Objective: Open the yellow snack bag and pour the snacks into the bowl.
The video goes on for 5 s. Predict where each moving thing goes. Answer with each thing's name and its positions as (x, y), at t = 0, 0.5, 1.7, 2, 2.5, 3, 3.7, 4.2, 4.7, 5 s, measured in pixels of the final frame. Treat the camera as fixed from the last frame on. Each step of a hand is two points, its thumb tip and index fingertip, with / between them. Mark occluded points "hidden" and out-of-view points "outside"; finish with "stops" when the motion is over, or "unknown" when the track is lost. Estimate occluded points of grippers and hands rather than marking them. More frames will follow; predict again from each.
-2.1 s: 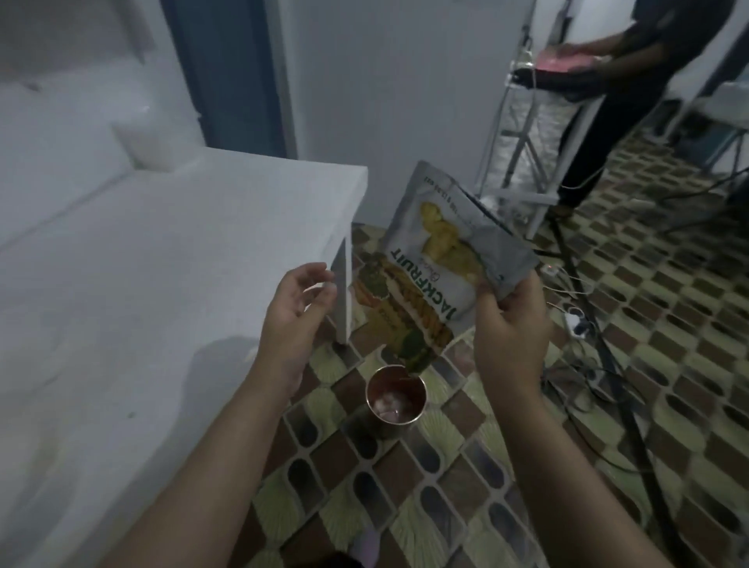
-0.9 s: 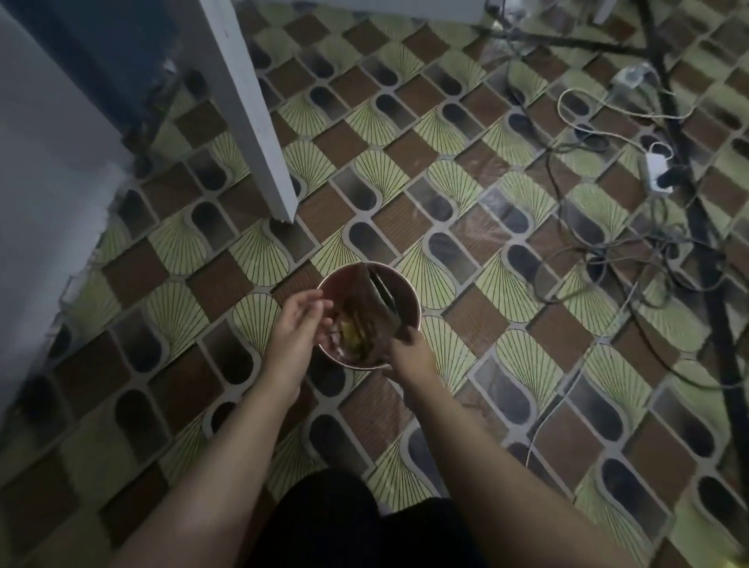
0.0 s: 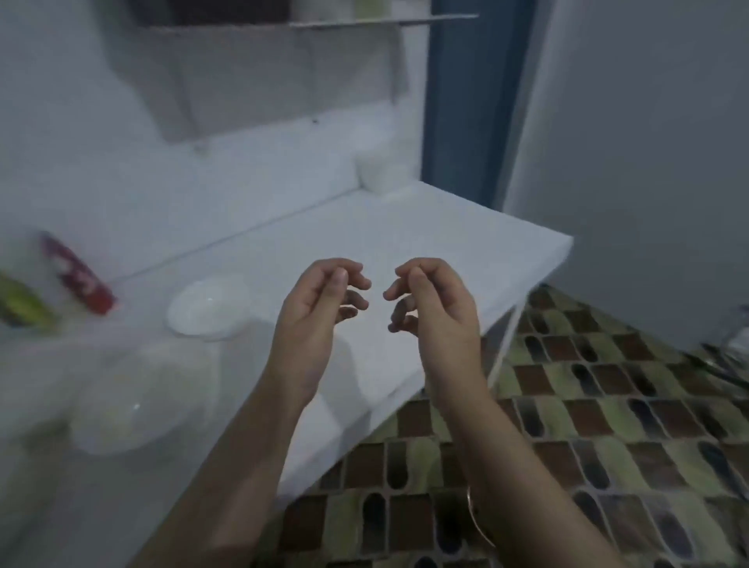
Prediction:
yellow Nabati snack bag: hidden outside outside outside (198, 228) (301, 299) (297, 295) (304, 296) (301, 275) (297, 252)
left hand: (338, 275)/(361, 273) outside outside outside (195, 226)/(208, 259) (308, 256)/(313, 280) (301, 256)/(305, 270) (310, 263)/(303, 277) (296, 258)/(292, 274) (276, 247)/(269, 272)
right hand: (415, 275)/(396, 279) outside outside outside (240, 201)/(258, 241) (322, 247)/(328, 292) (310, 253)/(305, 284) (308, 272)/(320, 291) (335, 242)/(355, 267) (331, 230)/(344, 253)

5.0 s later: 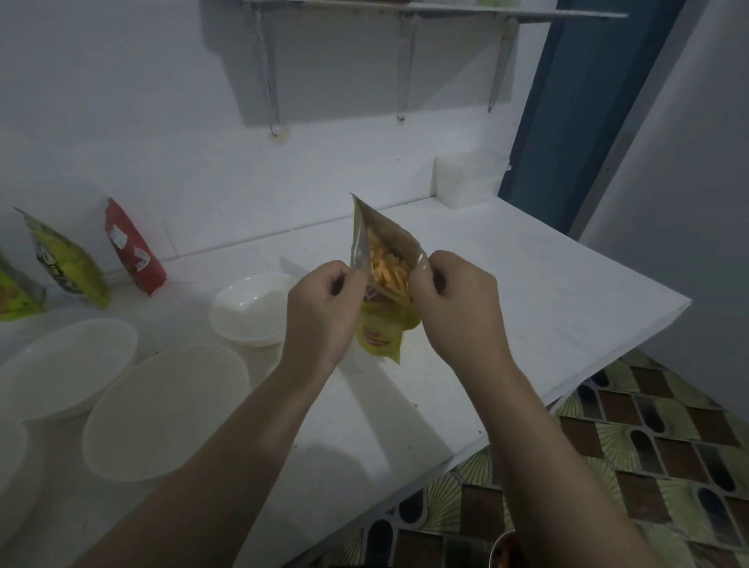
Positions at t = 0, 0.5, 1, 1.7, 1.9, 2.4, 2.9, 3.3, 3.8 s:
yellow Nabati snack bag: (385, 293) (385, 313) (388, 311) (356, 290) (303, 255) (27, 208) outside outside outside
left hand: (354, 273)/(341, 304) (367, 307)/(352, 283) (355, 325)/(368, 316) (350, 322)/(335, 275) (246, 233)/(301, 249) outside/(82, 254) outside outside outside
right hand: (425, 264)/(435, 296) (417, 288)/(435, 312) (430, 284)/(443, 317) (410, 272)/(407, 295) (366, 246)/(364, 274) (70, 190)/(64, 223) outside outside outside

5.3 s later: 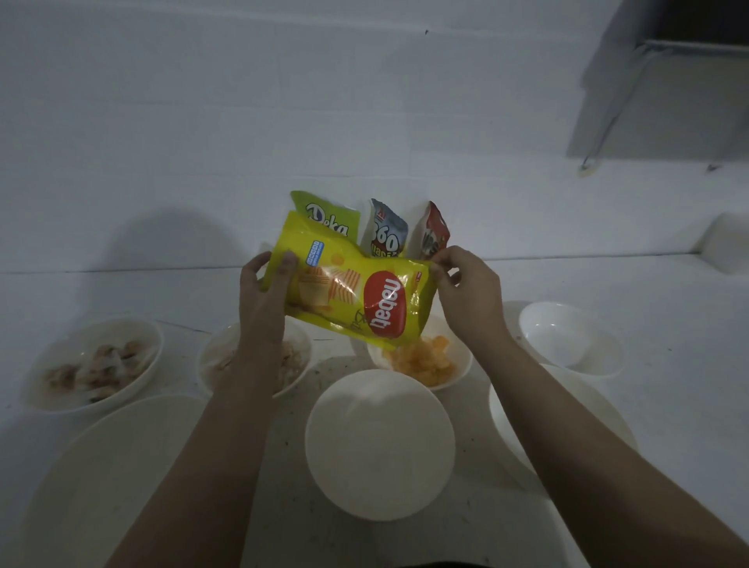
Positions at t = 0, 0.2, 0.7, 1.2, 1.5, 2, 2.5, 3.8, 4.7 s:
yellow Nabati snack bag: (350, 285) (347, 283) (341, 278) (339, 278) (354, 275) (485, 274) (545, 286) (561, 279) (594, 260)
left hand: (294, 252)/(279, 252) (289, 251)/(273, 251) (277, 252)/(265, 255) (271, 257)/(261, 259) (285, 257)/(280, 261) (425, 256)/(422, 246) (524, 256)/(477, 260) (545, 242)/(494, 241) (556, 259)/(488, 242)
right hand: (438, 263)/(433, 266) (432, 262)/(429, 265) (428, 251)/(423, 257) (424, 243)/(419, 247) (443, 230)/(435, 231) (583, 231)/(572, 228) (622, 266)/(611, 268) (631, 263)/(625, 266) (676, 257)/(674, 259)

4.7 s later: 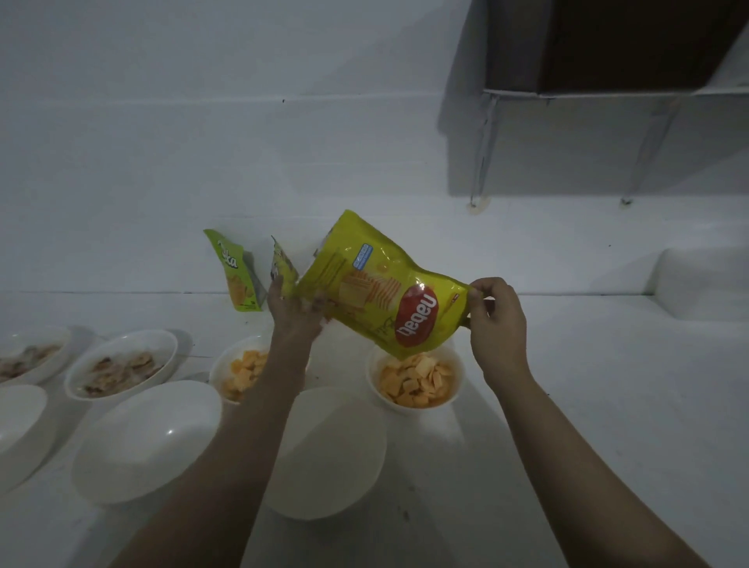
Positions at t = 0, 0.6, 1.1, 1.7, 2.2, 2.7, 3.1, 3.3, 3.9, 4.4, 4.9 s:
yellow Nabati snack bag: (380, 289) (400, 283) (406, 292) (424, 301) (423, 308) (425, 308) (442, 294) (450, 291) (430, 271) (432, 273) (679, 437)
left hand: (326, 286)/(287, 271) (395, 292)/(392, 277) (398, 282)/(391, 262) (397, 271)/(400, 251) (369, 254)/(386, 254) (376, 247)/(388, 249) (402, 306)/(408, 294) (393, 323)/(390, 323) (383, 243)/(395, 241) (378, 258)/(397, 248) (554, 398)/(580, 389)
right hand: (475, 289)/(468, 290) (481, 331)/(472, 331) (478, 311)/(475, 298) (478, 289)/(458, 291) (486, 300)/(464, 301) (478, 266)/(461, 273) (497, 247)/(480, 254) (508, 245)/(490, 251) (460, 287)/(463, 276) (502, 357)/(498, 343) outside

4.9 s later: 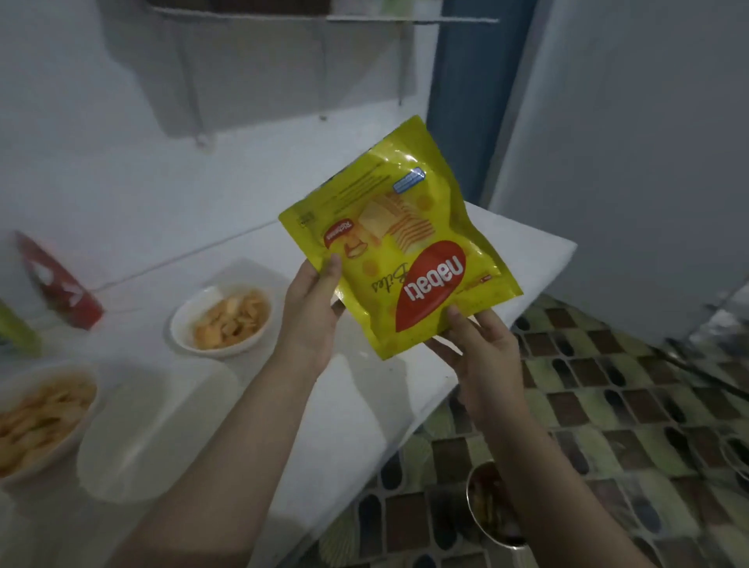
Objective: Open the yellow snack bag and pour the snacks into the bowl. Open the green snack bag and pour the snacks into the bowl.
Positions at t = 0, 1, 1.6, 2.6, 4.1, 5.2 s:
yellow Nabati snack bag: (398, 240) (570, 529) (520, 513) hidden hidden hidden
left hand: (337, 256)/(348, 243) (519, 482)/(525, 474) (505, 490)/(509, 483) (215, 326)/(226, 311) outside unknown
right hand: (452, 310)/(445, 302) (585, 543)/(575, 541) (550, 517)/(547, 510) (352, 293)/(329, 318) outside unknown

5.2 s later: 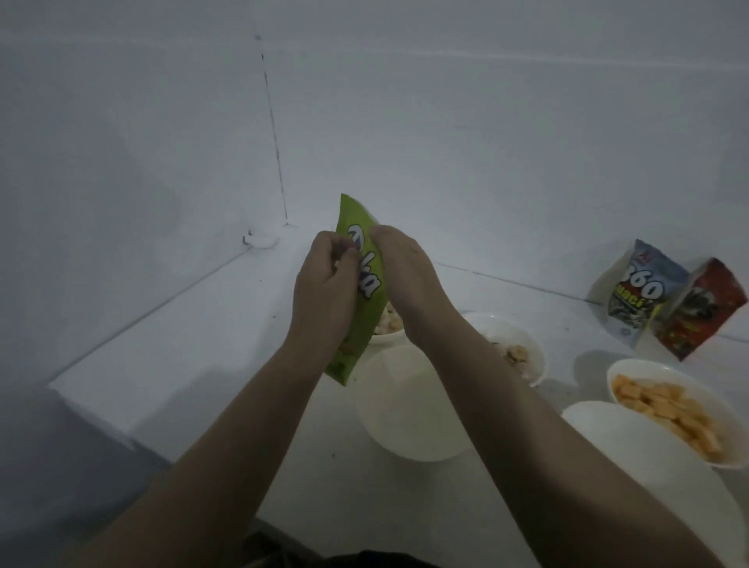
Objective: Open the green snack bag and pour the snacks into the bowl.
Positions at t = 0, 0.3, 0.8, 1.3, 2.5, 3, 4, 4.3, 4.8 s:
green Deka snack bag: (362, 287) (257, 302) (216, 343) (185, 347) (145, 330) (218, 338) (252, 310) (280, 303) (295, 294)
left hand: (348, 243)/(358, 250) (296, 256)/(306, 265) (297, 301)/(284, 316) (263, 311)/(250, 326) (266, 338)/(275, 358) (275, 328)/(304, 337) (297, 298)/(321, 310) (307, 269)/(323, 280) (312, 246)/(319, 271)
right hand: (377, 224)/(356, 248) (320, 258)/(303, 282) (282, 313)/(280, 332) (265, 325)/(258, 338) (279, 326)/(275, 346) (264, 302)/(282, 350) (330, 311)/(339, 355) (374, 317)/(374, 332) (431, 312)/(422, 300)

